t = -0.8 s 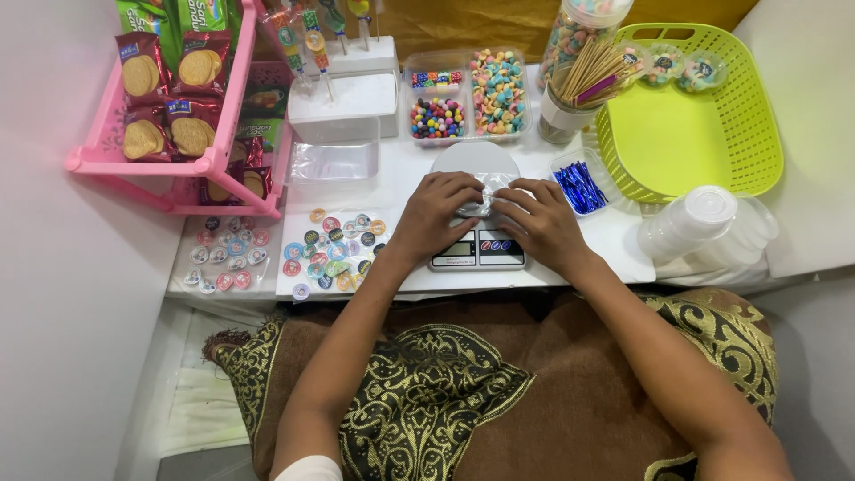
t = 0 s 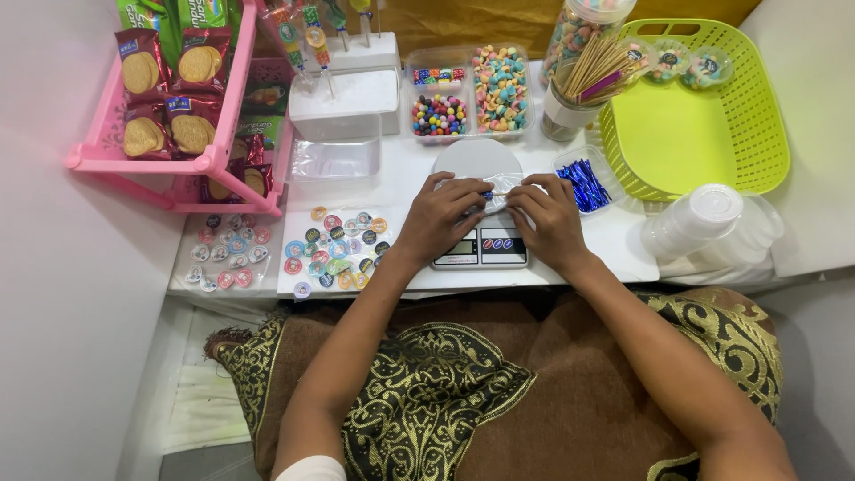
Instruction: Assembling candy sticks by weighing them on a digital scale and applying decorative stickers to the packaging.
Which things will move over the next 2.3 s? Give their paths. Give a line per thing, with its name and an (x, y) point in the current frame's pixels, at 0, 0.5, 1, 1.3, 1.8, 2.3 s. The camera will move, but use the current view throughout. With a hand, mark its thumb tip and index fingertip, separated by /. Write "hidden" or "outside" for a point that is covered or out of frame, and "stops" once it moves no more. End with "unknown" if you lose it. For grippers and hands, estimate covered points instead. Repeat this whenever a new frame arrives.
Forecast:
right hand: (507, 205)/(508, 207) (514, 205)/(513, 207) (495, 210)/(496, 208) (494, 207)/(494, 206) (501, 189)/(498, 168) (493, 191)/(494, 186)

